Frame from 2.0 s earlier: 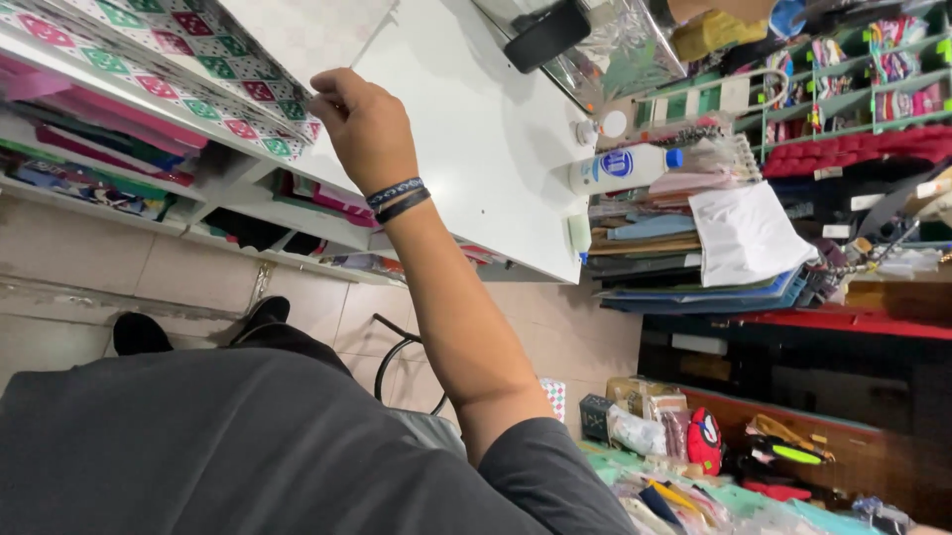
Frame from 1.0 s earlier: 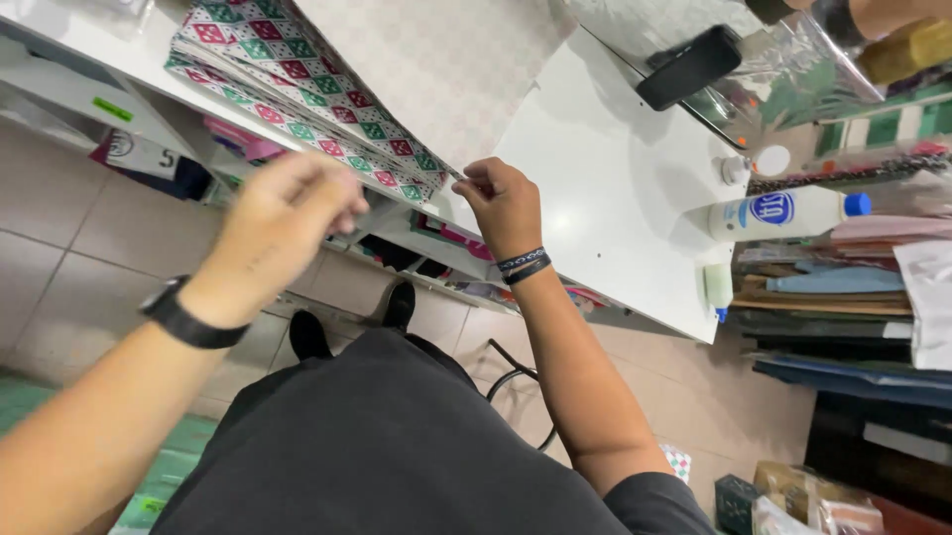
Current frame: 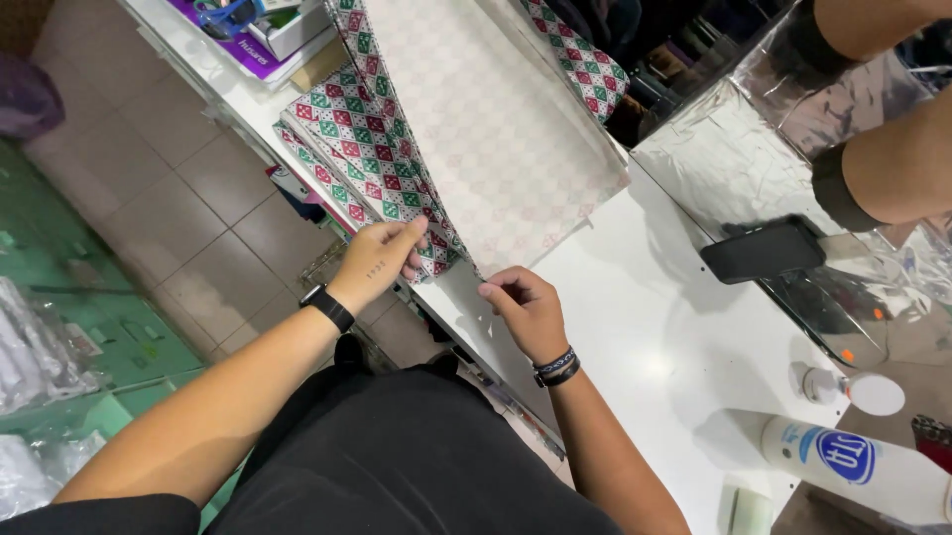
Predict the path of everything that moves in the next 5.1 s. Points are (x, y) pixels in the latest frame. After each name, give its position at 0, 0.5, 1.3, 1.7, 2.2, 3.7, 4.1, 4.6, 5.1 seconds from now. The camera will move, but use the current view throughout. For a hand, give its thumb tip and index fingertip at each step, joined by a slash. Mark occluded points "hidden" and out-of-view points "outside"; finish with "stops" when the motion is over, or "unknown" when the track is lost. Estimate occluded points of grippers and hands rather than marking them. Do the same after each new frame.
single sheet of red and green diamond-patterned paper: (498, 126) (481, 126) (531, 206) (577, 306) (640, 319) (628, 334) (614, 299) (576, 294) (573, 287)
small glue bottle with blue nozzle: (748, 513) (748, 513) (748, 513) (748, 513) (748, 513) (748, 513) (748, 513) (739, 503) (789, 359)
stack of diamond-patterned wrapping paper: (357, 149) (357, 149) (385, 48) (442, 81) (457, 107) (586, 240) stops
left hand: (426, 220)/(426, 246) (440, 237)/(438, 208) (369, 171)/(419, 158) (361, 138)/(410, 139) (365, 151)/(413, 148) (669, 341)/(695, 311) (675, 406)/(709, 365) (660, 408)/(684, 361) (670, 400)/(705, 337)
right hand: (478, 283)/(486, 286) (507, 281)/(502, 283) (546, 401)/(547, 380) (593, 475)/(624, 459) (623, 456)/(622, 426) (579, 437)/(591, 413) (669, 481)/(693, 468) (719, 501)/(755, 510) (792, 345)/(796, 350)

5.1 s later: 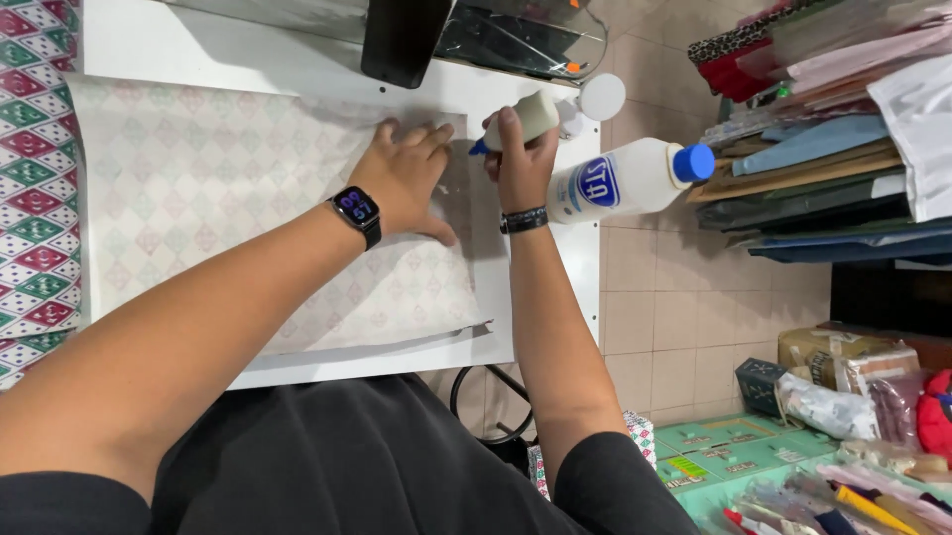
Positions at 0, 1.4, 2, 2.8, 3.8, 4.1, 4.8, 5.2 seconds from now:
single sheet of red and green diamond-patterned paper: (275, 215) (273, 216) (276, 204) (294, 210) (294, 240) (296, 260) (294, 269) (350, 240)
small glue bottle with blue nozzle: (519, 122) (499, 108) (501, 185) (514, 292) (573, 320) (568, 326) (573, 471) (549, 393)
left hand: (457, 243)/(448, 153) (455, 244)/(438, 149) (459, 242)/(450, 119) (458, 241)/(448, 137) (455, 261)/(455, 222) (450, 294)/(454, 254) (345, 377)/(350, 278) (404, 344)/(401, 255)
right hand: (507, 109)/(521, 105) (470, 102)/(481, 121) (476, 180)/(479, 191) (485, 290)/(490, 292) (588, 312)/(555, 309) (585, 318)/(552, 313) (602, 468)/(565, 445) (547, 384)/(532, 372)

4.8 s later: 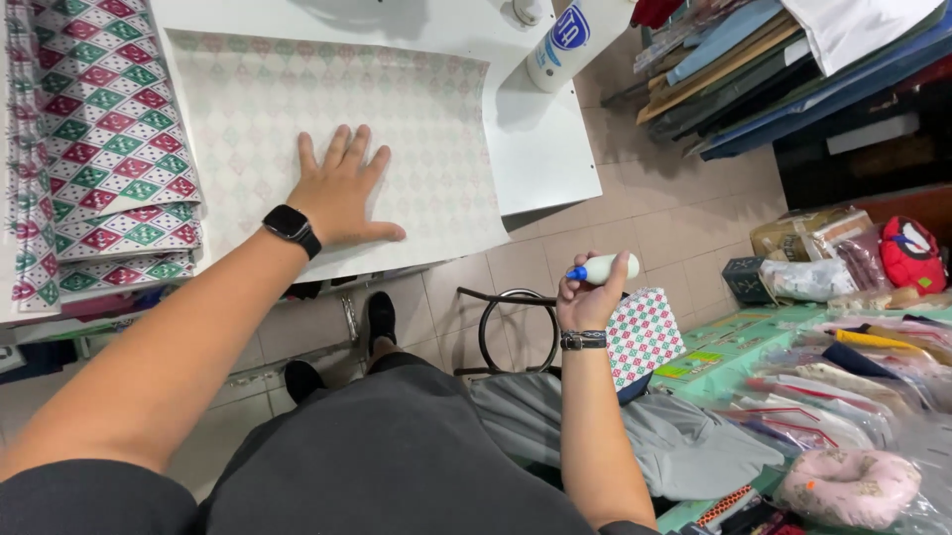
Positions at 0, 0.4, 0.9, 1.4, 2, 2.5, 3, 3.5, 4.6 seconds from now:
single sheet of red and green diamond-patterned paper: (342, 149) (380, 121) (392, 103) (383, 105) (354, 102) (357, 115) (360, 114) (377, 120) (385, 132)
small glue bottle with blue nozzle: (605, 269) (570, 194) (488, 164) (382, 174) (319, 199) (312, 204) (365, 194) (429, 184) (548, 163)
left hand: (404, 235)/(386, 156) (443, 203)/(421, 133) (387, 168)/(372, 138) (276, 229)/(278, 202) (286, 233)/(282, 192) (282, 232)/(281, 189) (280, 235)/(277, 193) (275, 241)/(273, 199) (272, 244)/(267, 198)
right hand: (627, 252)/(593, 254) (568, 182)/(553, 186) (475, 170)/(469, 155) (365, 192)/(357, 171) (289, 218)/(305, 187) (280, 227)/(297, 192) (335, 216)/(351, 186) (400, 201)/(418, 178) (524, 168)/(535, 164)

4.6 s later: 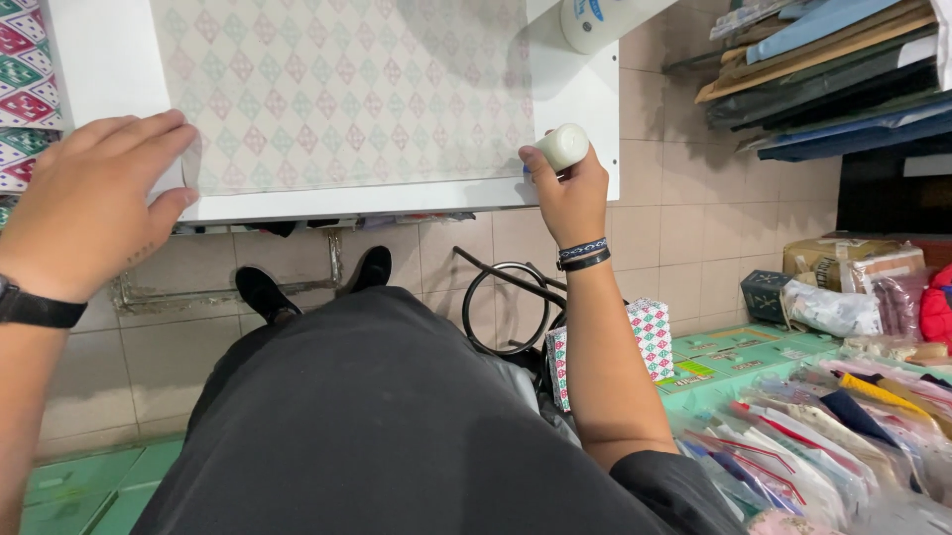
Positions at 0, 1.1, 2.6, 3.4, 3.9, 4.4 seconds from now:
single sheet of red and green diamond-patterned paper: (357, 67) (322, 71) (378, 54) (374, 44) (363, 41) (361, 44)
small glue bottle with blue nozzle: (559, 149) (575, 129) stops
left hand: (184, 191)/(188, 129) (188, 223)/(208, 212) (330, 113)/(347, 115) (337, 111)/(349, 90) (327, 198)/(335, 179) (334, 235)/(360, 191)
right hand: (526, 150)/(544, 145) (411, 111)/(401, 75) (358, 97)/(361, 71) (356, 149)/(365, 121) (356, 156)/(365, 118) (361, 156)/(364, 121)

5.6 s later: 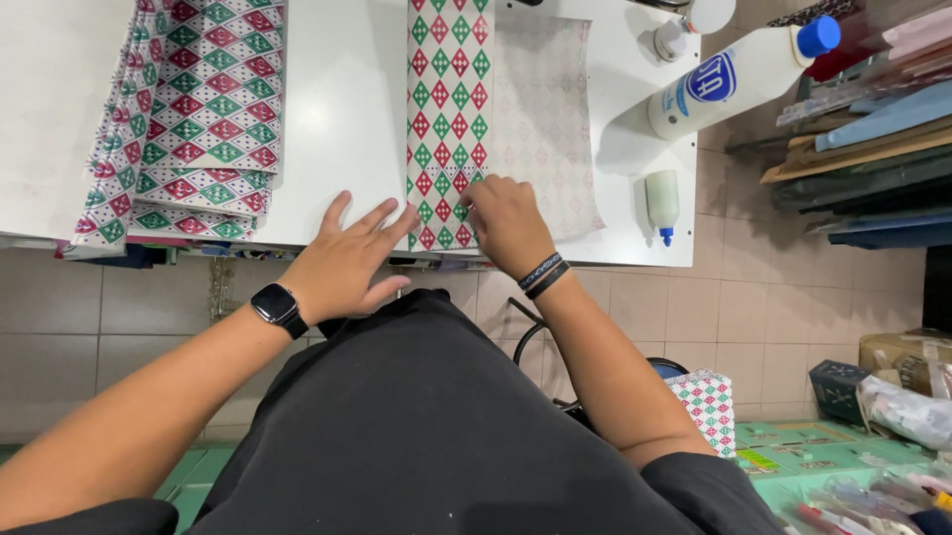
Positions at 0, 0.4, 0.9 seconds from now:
left hand: (408, 284)/(418, 215) (394, 240)/(408, 182) (394, 81)/(399, 22)
right hand: (468, 218)/(465, 204) (433, 269)/(409, 240) (435, 280)/(413, 243)

